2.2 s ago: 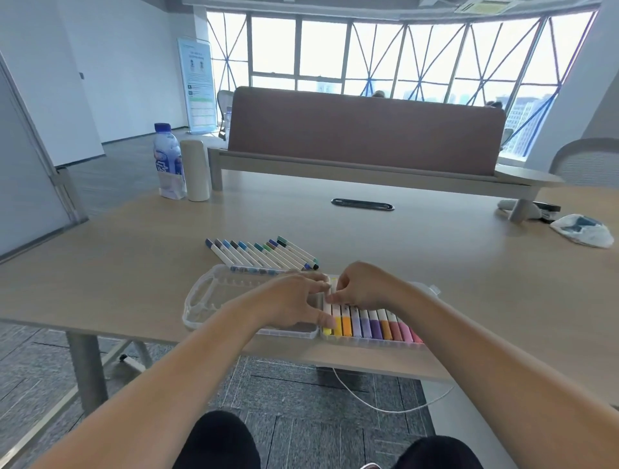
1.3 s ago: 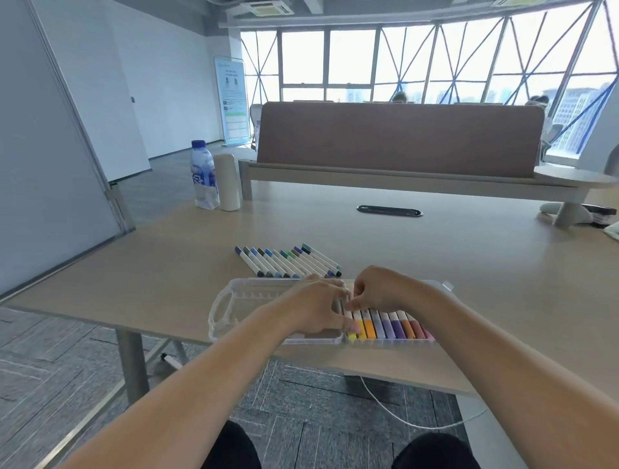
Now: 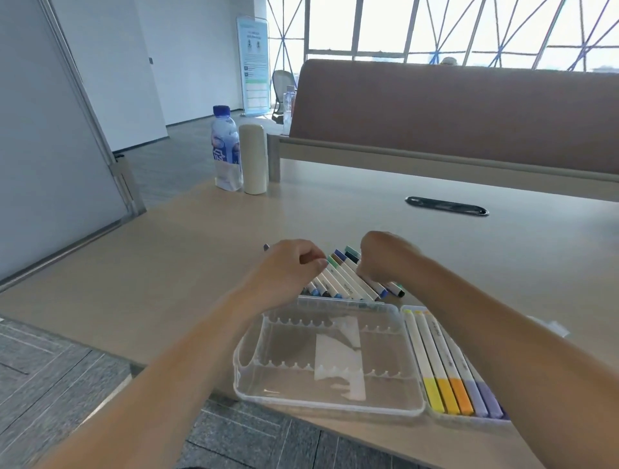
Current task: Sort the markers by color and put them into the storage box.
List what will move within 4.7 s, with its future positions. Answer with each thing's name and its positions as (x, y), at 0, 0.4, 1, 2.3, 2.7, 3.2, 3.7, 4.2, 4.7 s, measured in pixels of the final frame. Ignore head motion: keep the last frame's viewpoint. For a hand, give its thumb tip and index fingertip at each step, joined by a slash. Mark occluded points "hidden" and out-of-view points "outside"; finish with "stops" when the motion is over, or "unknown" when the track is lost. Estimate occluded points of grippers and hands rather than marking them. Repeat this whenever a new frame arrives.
royal blue marker: (363, 275) (370, 269) (409, 362) (409, 371) (401, 369) stops
left hand: (323, 256)/(328, 259) (332, 272)/(334, 271) (384, 355)/(395, 314) (424, 383)/(403, 323) (362, 301)/(363, 292) (280, 253)/(292, 255) (264, 255)/(275, 256) (285, 263)/(295, 265) (285, 264)/(294, 267)
right hand: (373, 264)/(373, 268) (366, 263)/(379, 265) (395, 339)/(416, 362) (397, 347)/(415, 363) (398, 318)/(414, 337) (328, 276)/(340, 277) (324, 269)/(328, 269) (321, 271)/(331, 271) (325, 265)/(330, 266)

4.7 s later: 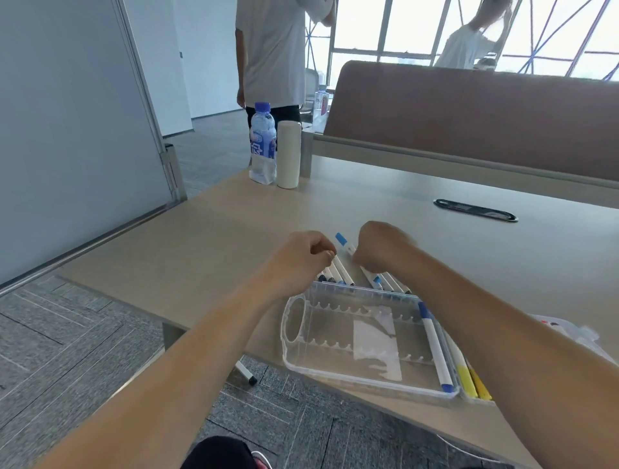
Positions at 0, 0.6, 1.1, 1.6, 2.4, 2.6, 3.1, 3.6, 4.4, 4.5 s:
bright blue marker: (359, 260) (437, 350) (430, 348) (426, 348) (426, 354) stops
sky blue marker: (329, 262) (329, 262) (329, 262) (329, 262) (329, 262) (331, 261) (391, 289) (417, 350) stops
left hand: (326, 253)/(334, 256) (411, 325)/(411, 305) (442, 358)/(425, 314) (438, 355)/(425, 315) (302, 246)/(308, 252) (301, 245)/(307, 251) (358, 274)/(362, 276) (412, 344)/(403, 323) (434, 363)/(408, 327) (433, 363)/(411, 320)
right hand: (360, 258)/(366, 258) (417, 333)/(439, 353) (421, 331)/(440, 344) (419, 332)/(439, 344) (331, 257)/(337, 257) (331, 253)/(338, 252) (386, 282)/(402, 296) (407, 332)/(427, 352) (410, 337)/(431, 348) (410, 338)/(431, 347)

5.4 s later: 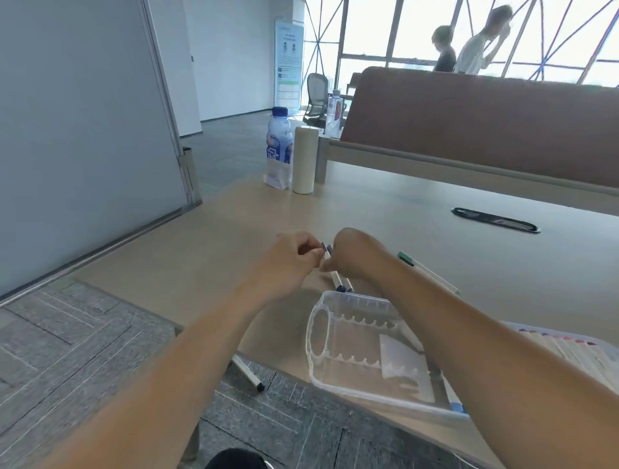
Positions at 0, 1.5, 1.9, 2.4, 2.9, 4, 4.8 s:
navy blue marker: (333, 270) (427, 355) (424, 357) stops
dark teal marker: (400, 282) (400, 282) (400, 282) (400, 282) (396, 279) (420, 359) (414, 356)
left hand: (318, 250)/(322, 258) (461, 389)/(433, 350) (460, 384)/(431, 350) (410, 289)/(405, 292) (376, 263)/(380, 266) (436, 370)/(417, 314) (439, 375)/(418, 316)
right hand: (323, 266)/(341, 261) (425, 348)/(451, 362) (427, 345)/(449, 363) (415, 288)/(430, 296) (399, 271)/(406, 272) (416, 341)/(438, 356) (415, 343)/(433, 353)

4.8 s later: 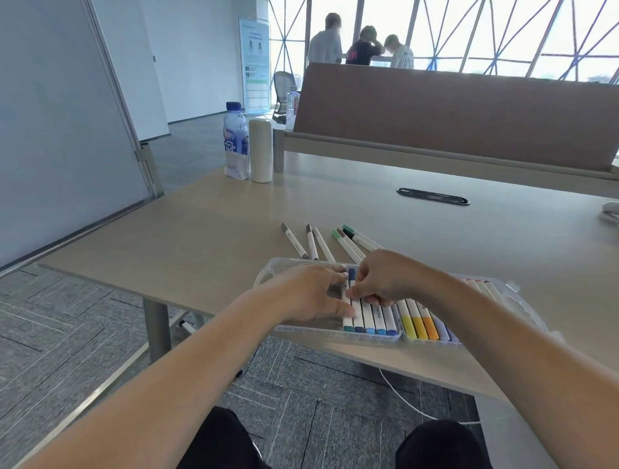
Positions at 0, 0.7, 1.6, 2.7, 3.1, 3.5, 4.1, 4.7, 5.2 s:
teal green marker: (363, 238) (363, 238) (352, 287) (338, 299) (339, 305) stops
light green marker: (347, 247) (347, 247) (347, 247) (347, 247) (347, 247) (343, 240) (330, 291) (327, 298) (327, 299)
left hand: (360, 310)/(350, 271) (362, 229)/(361, 230) (329, 263)/(330, 255) (351, 317)/(341, 274) (323, 236)/(324, 241) (316, 230)/(319, 237) (317, 277)/(325, 265) (338, 310)/(329, 277) (330, 271)/(323, 267)
right hand: (345, 291)/(359, 297) (369, 234)/(377, 236) (351, 277)/(359, 287) (336, 293)/(347, 296) (347, 250)/(356, 251) (344, 242)/(348, 241) (327, 282)/(339, 294) (322, 293)/(341, 293) (340, 264)/(356, 274)

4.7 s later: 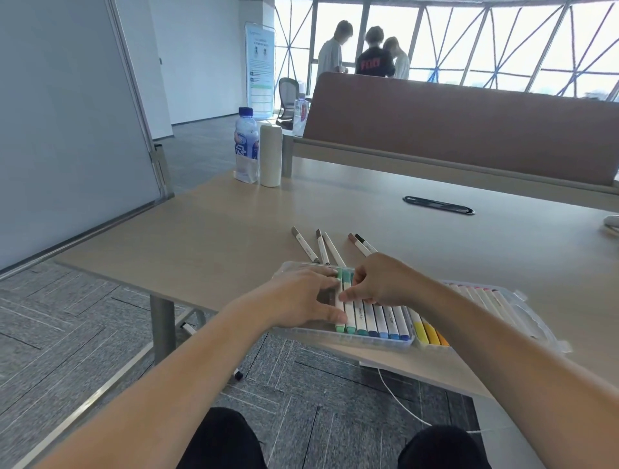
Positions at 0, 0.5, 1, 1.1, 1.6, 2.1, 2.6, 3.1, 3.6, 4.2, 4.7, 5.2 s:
dark brown marker: (322, 247) (322, 247) (322, 247) (319, 244) (328, 262) (331, 300) (329, 300) (329, 306) stops
reddish brown marker: (360, 246) (360, 246) (360, 246) (360, 246) (360, 246) (360, 246) (360, 246) (367, 250) (353, 240) (322, 300) (321, 301) (323, 307)
left hand: (352, 314)/(342, 281) (344, 275)/(337, 271) (302, 232)/(306, 235) (299, 234)/(303, 236) (312, 258)/(315, 249) (339, 305)/(335, 272) (342, 294)/(337, 263) (343, 240)/(344, 237) (319, 242)/(321, 241) (322, 299)/(326, 276) (329, 308)/(328, 287) (292, 232)/(295, 238)
right hand: (335, 297)/(354, 298) (352, 269)/(368, 279) (318, 243)/(330, 244) (318, 245)/(327, 245) (332, 262)/(338, 274) (326, 291)/(346, 300) (334, 283)/(352, 293) (365, 249)/(374, 250) (347, 238)/(358, 239) (320, 283)/(337, 297) (319, 296)/(340, 300) (313, 246)/(327, 252)

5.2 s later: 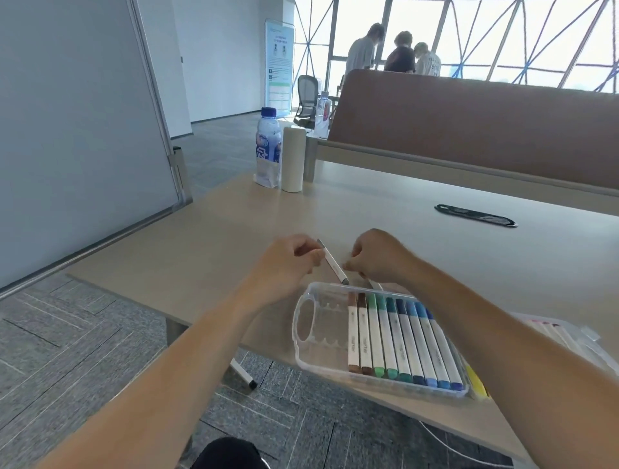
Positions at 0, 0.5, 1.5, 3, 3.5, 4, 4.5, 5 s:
gray marker: (333, 262) (333, 252) (343, 330) (339, 340) stops
white marker: (374, 283) (374, 283) (374, 283) (335, 326) (330, 332) (326, 341) stops
black marker: (429, 285) (429, 285) (429, 285) (429, 285) (429, 285) (429, 285) (430, 271) (328, 362)
left hand: (321, 252)/(324, 258) (315, 257)/(321, 260) (351, 341)/(351, 302) (326, 303)/(338, 284) (348, 346)/(341, 298) (391, 275)/(383, 269) (388, 270)/(382, 266) (311, 298)/(326, 280)
right hand: (342, 266)/(358, 272) (336, 256)/(344, 255) (337, 311)/(361, 323) (331, 308)/(342, 328) (328, 318)/(350, 328) (391, 273)/(412, 278) (397, 268)/(414, 273) (334, 305)/(339, 324)

